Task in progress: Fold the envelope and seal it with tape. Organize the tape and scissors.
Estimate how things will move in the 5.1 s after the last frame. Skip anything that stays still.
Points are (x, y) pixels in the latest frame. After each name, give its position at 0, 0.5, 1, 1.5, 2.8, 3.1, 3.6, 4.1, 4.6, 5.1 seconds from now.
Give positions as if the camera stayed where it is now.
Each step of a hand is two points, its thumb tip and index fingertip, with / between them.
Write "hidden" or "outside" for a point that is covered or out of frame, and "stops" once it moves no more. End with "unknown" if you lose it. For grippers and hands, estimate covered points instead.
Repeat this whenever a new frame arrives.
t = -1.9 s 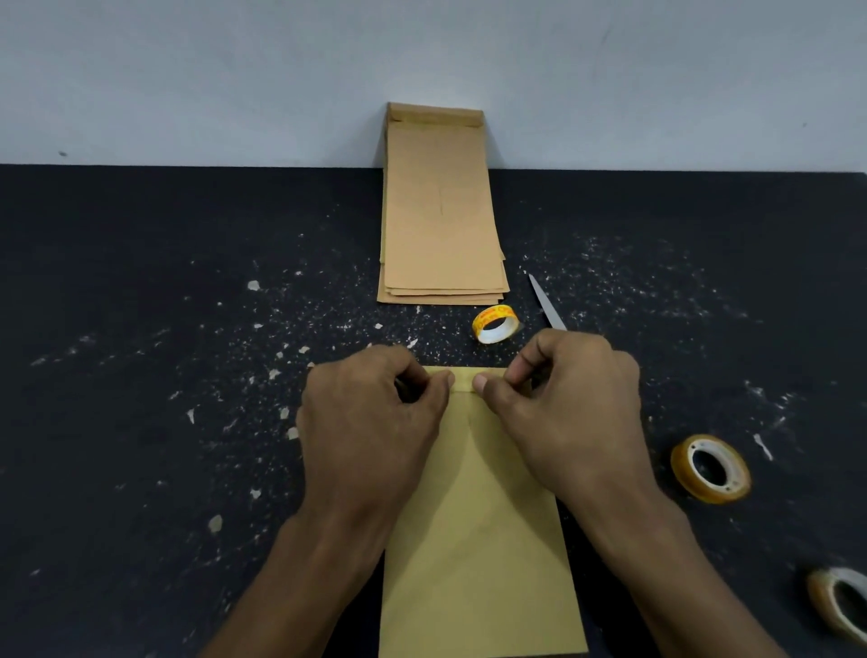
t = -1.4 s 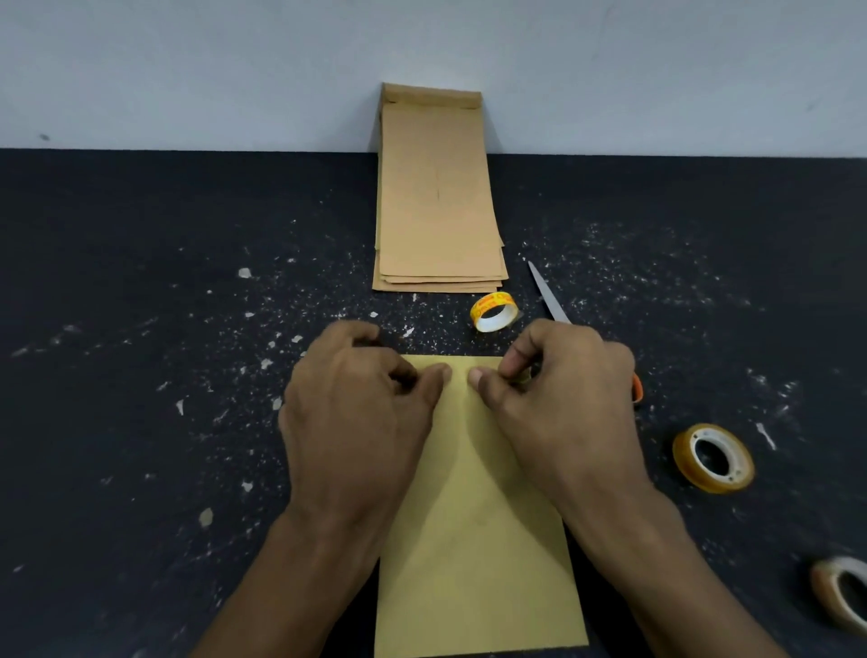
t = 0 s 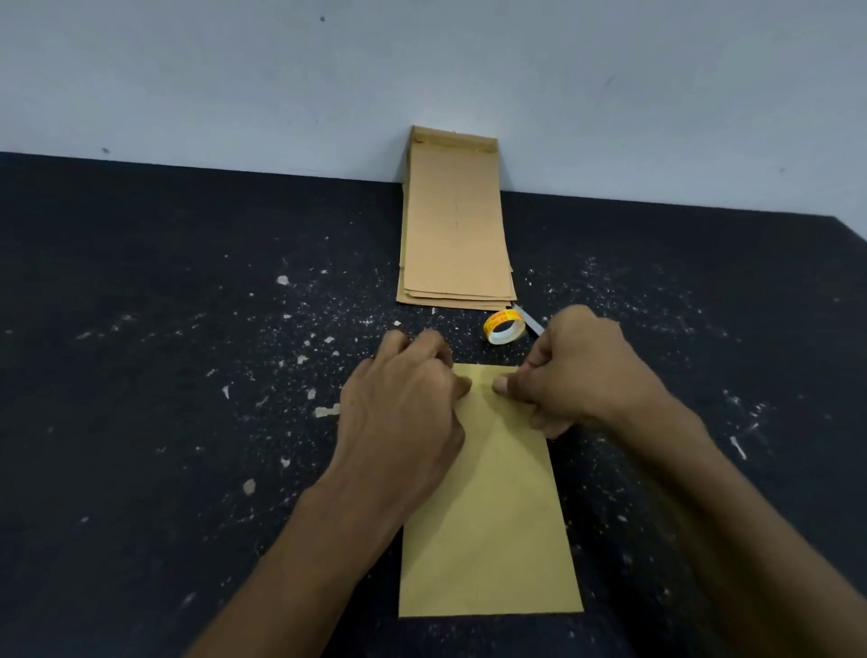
yellow envelope: (485, 486) (490, 479) (488, 478) (465, 347) (456, 183) stops
small yellow tape roll: (504, 327) (504, 327) (504, 327) (504, 327) (504, 327) (513, 333) (511, 334) (522, 319) (515, 301) (526, 321)
left hand: (457, 371)/(477, 357) (454, 375)/(476, 364) (454, 379)/(454, 347) (451, 342)/(449, 299) (462, 179)/(450, 194) (542, 296)/(496, 318) (553, 300)/(520, 313) (537, 301)/(551, 276) (533, 306)/(547, 260) (548, 331)/(555, 280)
right hand: (485, 384)/(520, 375) (512, 391)/(549, 359) (504, 388)/(515, 364) (550, 271)/(563, 247) (513, 212)/(518, 204) (552, 271)/(558, 263) (562, 321)/(569, 315) (572, 322)/(578, 320) (557, 291)/(557, 270) (575, 284)/(565, 285)

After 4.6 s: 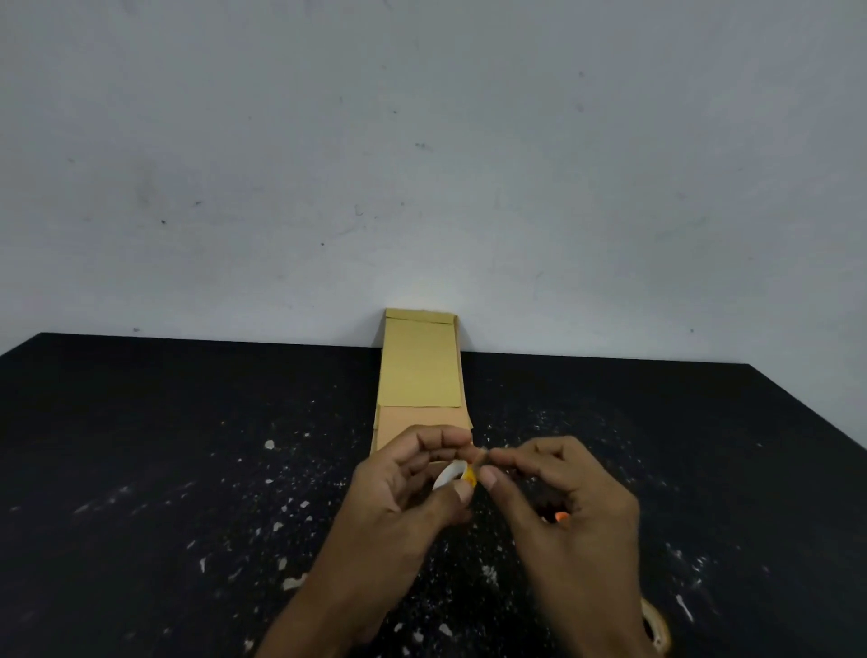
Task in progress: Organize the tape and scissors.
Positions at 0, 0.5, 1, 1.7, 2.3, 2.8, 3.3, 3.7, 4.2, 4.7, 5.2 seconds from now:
small yellow tape roll: (455, 476) (465, 493) (452, 489) (481, 508) (524, 529) (552, 559) (596, 565) (623, 600) (646, 637) (625, 589) (541, 422)
thick amber tape roll: (654, 627) (654, 627) hidden hidden (645, 633) (638, 607) (642, 597) (670, 628) outside (664, 610) (559, 427)
pale tape roll with orange print: hidden hidden hidden hidden outside outside outside outside outside (693, 624) (575, 437)
left hand: (467, 482)/(474, 445) (479, 505)/(481, 462) (463, 515)/(457, 451) (474, 525)/(476, 478) (524, 555)/(523, 517) (561, 589)/(566, 531) (625, 625)/(619, 534) outside/(645, 563) outside/(669, 596) (662, 642)/(658, 562) (572, 450)/(568, 400)
right hand: (484, 471)/(483, 452) (497, 465)/(492, 463) (492, 476)/(488, 500) (517, 514)/(496, 507) outside/(619, 582) (617, 629)/(620, 572) (669, 610)/(581, 554) outside/(700, 652) outside (695, 630)/(634, 589) (568, 435)/(565, 440)

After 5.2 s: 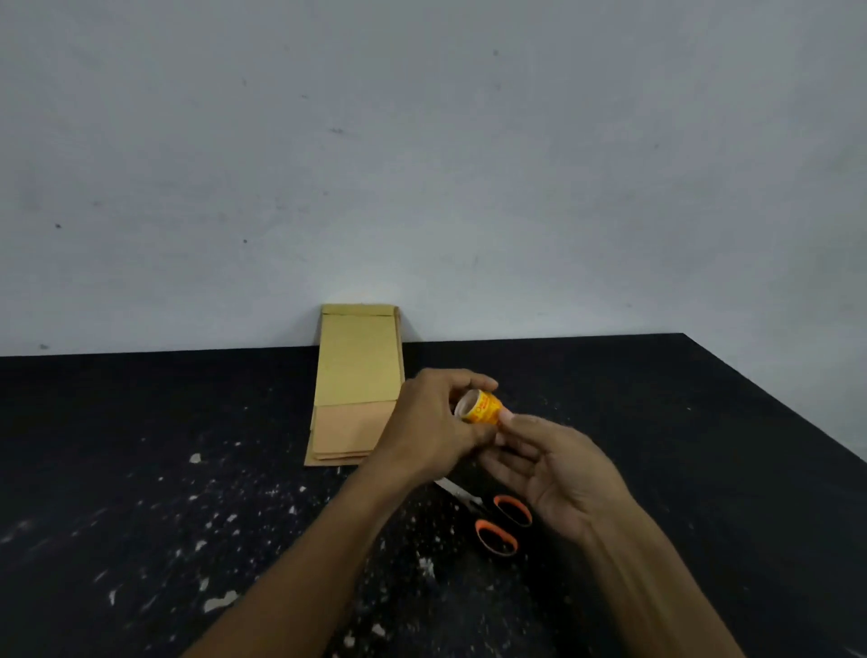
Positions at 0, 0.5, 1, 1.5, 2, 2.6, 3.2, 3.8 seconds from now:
small yellow tape roll: (471, 406) (441, 343) (424, 345) stops
thick amber tape roll: (488, 410) (442, 350) (424, 353) stops
pale tape roll with orange print: (501, 418) (467, 365) (464, 353) (428, 333) stops
orange and black scissors: (481, 507) (481, 507) (481, 507) (481, 507) (481, 507) (483, 468) (458, 363) (458, 371)
left hand: (501, 431)/(497, 382) (447, 367)/(434, 330) (452, 362)/(432, 316) (411, 295)/(395, 283) (399, 300)/(386, 291) (425, 353)/(417, 341) (373, 334)/(367, 326) (314, 327)/(338, 340)
right hand: (496, 417)/(493, 422) (460, 371)/(470, 366) (455, 357)/(464, 350) (420, 337)/(434, 317) (431, 360)/(442, 343) (488, 472)/(489, 472) (454, 362)/(466, 361) (393, 325)/(393, 343)

